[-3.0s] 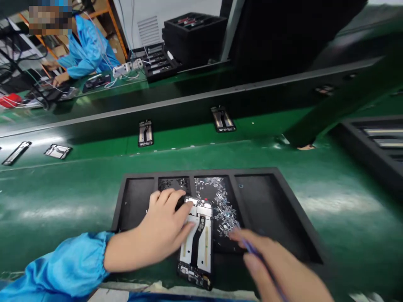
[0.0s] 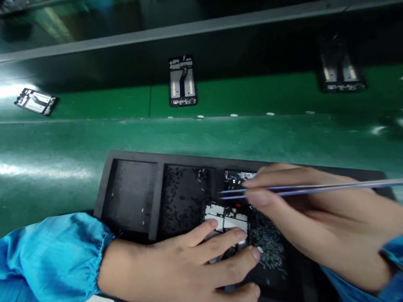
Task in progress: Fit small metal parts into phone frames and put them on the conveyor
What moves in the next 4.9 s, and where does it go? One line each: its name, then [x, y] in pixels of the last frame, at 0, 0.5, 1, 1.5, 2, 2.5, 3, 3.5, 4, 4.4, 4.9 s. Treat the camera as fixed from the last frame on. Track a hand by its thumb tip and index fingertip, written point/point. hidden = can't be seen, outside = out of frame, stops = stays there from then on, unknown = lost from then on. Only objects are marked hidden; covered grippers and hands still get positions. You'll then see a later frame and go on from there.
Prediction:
blue tweezers: [312, 189] [240, 178] [243, 178] [317, 175] [315, 176] [310, 214] [298, 209] [330, 211] [344, 221] [323, 213] outside
phone frame with black ribbon cable: [225, 252] [227, 247] [224, 258] [224, 258] [224, 258] [226, 263] [226, 265] [227, 270] [229, 272] [230, 272] outside
left hand: outside/[253, 286] outside/[259, 289] outside [222, 197]/[217, 203] [220, 192]/[218, 200] [214, 206]/[213, 205] [217, 209]/[212, 204] [214, 209]/[212, 205] [212, 211]/[212, 208] [212, 209]/[212, 206] [199, 258]/[196, 215]
right hand: [237, 186]/[242, 185] [211, 185]/[208, 188] [216, 185]/[215, 192] [271, 175]/[258, 176] [258, 168]/[260, 165] [268, 198]/[300, 209] [259, 198]/[279, 207] [280, 196]/[301, 202] [290, 201]/[309, 210] [282, 200]/[300, 206] outside/[374, 103]

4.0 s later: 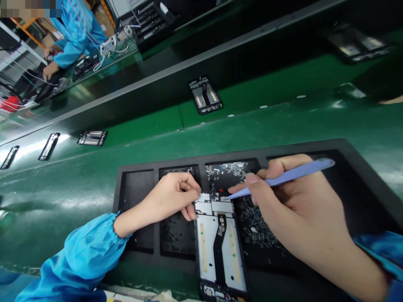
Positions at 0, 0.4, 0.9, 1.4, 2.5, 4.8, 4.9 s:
blue tweezers: [280, 179] [271, 178] [334, 93] [226, 79] [265, 143] [250, 164] [222, 175]
phone frame with black ribbon cable: [220, 247] [221, 247] [223, 255] [211, 246] [154, 90] [175, 105] [175, 105]
phone frame with black ribbon cable: [205, 95] [205, 95] [205, 95] [216, 81] [214, 240] [223, 241] [223, 243]
left hand: [199, 198]/[199, 196] [199, 197]/[199, 194] [185, 228]/[174, 193] [218, 253]/[185, 209] [175, 100]/[164, 82] [237, 291]/[268, 288] [239, 293]/[266, 286]
right hand: [243, 173]/[262, 178] [240, 175]/[259, 178] [280, 97]/[265, 99] [209, 94]/[222, 85] [230, 161]/[228, 163] [217, 178]/[215, 185] [200, 186]/[200, 193]

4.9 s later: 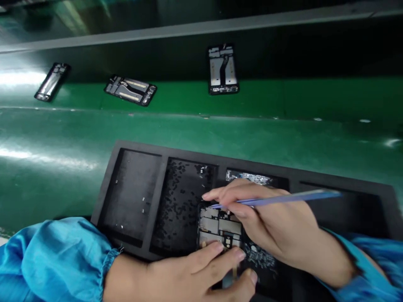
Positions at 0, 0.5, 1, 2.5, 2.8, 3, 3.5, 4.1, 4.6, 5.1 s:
blue tweezers: [275, 200] [279, 210] [282, 187] [243, 248] [245, 251] [245, 252] [257, 263] [275, 277] hidden outside
phone frame with black ribbon cable: [220, 252] [221, 253] [220, 252] [221, 253] [221, 253] [221, 254] [218, 254] [216, 255] [215, 250] [213, 245]
left hand: outside/[252, 300] [224, 301]/[253, 301] [217, 297]/outside [224, 301]/[253, 300] [224, 301]/[253, 301] outside/[255, 299] outside/[256, 301] [227, 300]/[255, 300] unknown
right hand: [234, 203]/[225, 206] [223, 204]/[213, 204] [249, 186]/[234, 184] [246, 254]/[224, 243] unknown

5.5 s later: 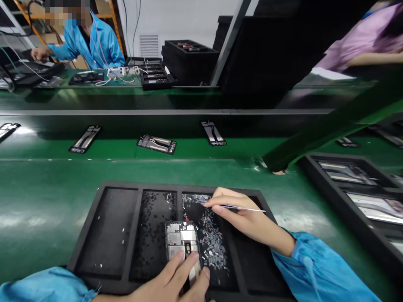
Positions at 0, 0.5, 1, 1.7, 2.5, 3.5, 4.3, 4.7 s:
blue tweezers: [232, 207] [237, 210] [241, 203] [245, 204] [230, 196] [198, 212] [210, 204] [212, 202]
phone frame with black ribbon cable: [183, 258] [181, 259] [181, 261] [181, 260] [184, 263] [193, 267] [189, 270] [188, 267]
left hand: [200, 300]/[218, 295] outside/[216, 294] outside/[216, 299] outside/[216, 297] outside/[218, 299] outside outside outside
right hand: [211, 206]/[205, 209] [219, 212]/[217, 213] [226, 205]/[219, 200] [225, 202]/[217, 201] [216, 197]/[220, 209] [182, 218]/[174, 220] [195, 209]/[202, 206] [196, 203]/[206, 204]

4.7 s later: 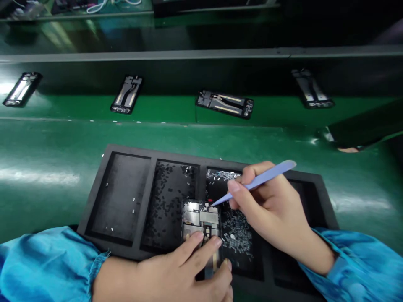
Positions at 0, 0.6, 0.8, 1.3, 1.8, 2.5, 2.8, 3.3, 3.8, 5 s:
blue tweezers: [254, 184] [295, 160] [312, 158] [267, 219] [251, 201] [226, 216] [252, 223] [240, 225] [217, 238] [281, 126]
phone frame with black ribbon cable: [201, 242] [198, 247] [205, 255] [217, 275] [201, 269] [185, 254] [188, 251] [186, 246] [185, 252] [241, 277]
phone frame with black ribbon cable: [225, 104] [225, 104] [225, 104] [225, 104] [225, 104] [225, 104] [225, 104] [225, 104] [225, 104] [255, 128]
phone frame with black ribbon cable: [127, 94] [127, 94] [127, 94] [127, 94] [127, 94] [127, 94] [127, 94] [127, 94] [127, 94] [188, 103]
left hand: [211, 294]/[231, 286] outside/[241, 295] outside/[224, 297] [190, 207]/[191, 208] [187, 204]/[191, 194] [191, 208]/[190, 206] [191, 207]/[190, 206] [193, 209]/[189, 208] [192, 210]/[189, 212] [187, 105]/[182, 91]
right hand: [227, 183]/[241, 185] [259, 160]/[251, 160] [275, 157]/[263, 158] [246, 210]/[238, 207] [234, 202]/[229, 199] [225, 227]/[204, 221] [241, 235]/[217, 228] [234, 239]/[211, 233] [215, 239]/[201, 235] [256, 135]/[268, 124]

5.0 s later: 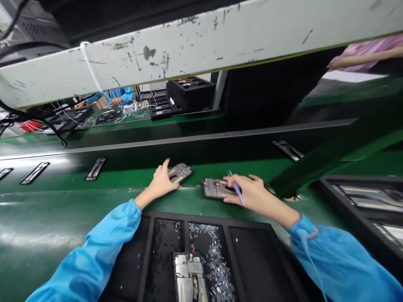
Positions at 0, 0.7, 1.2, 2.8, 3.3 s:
blue tweezers: [237, 189] [259, 198] [227, 229] [222, 232] [222, 242]
phone frame with black ribbon cable: [191, 282] [191, 282] [193, 290] [196, 286] [194, 285]
phone frame with black ribbon cable: [224, 190] [230, 203] stops
phone frame with black ribbon cable: [178, 174] [175, 197] stops
left hand: [176, 177]/[172, 168] [175, 218]/[176, 195] outside outside outside
right hand: [224, 195]/[230, 187] [241, 196]/[241, 196] [206, 227]/[208, 234] [206, 233]/[210, 242] [204, 245]/[205, 243]

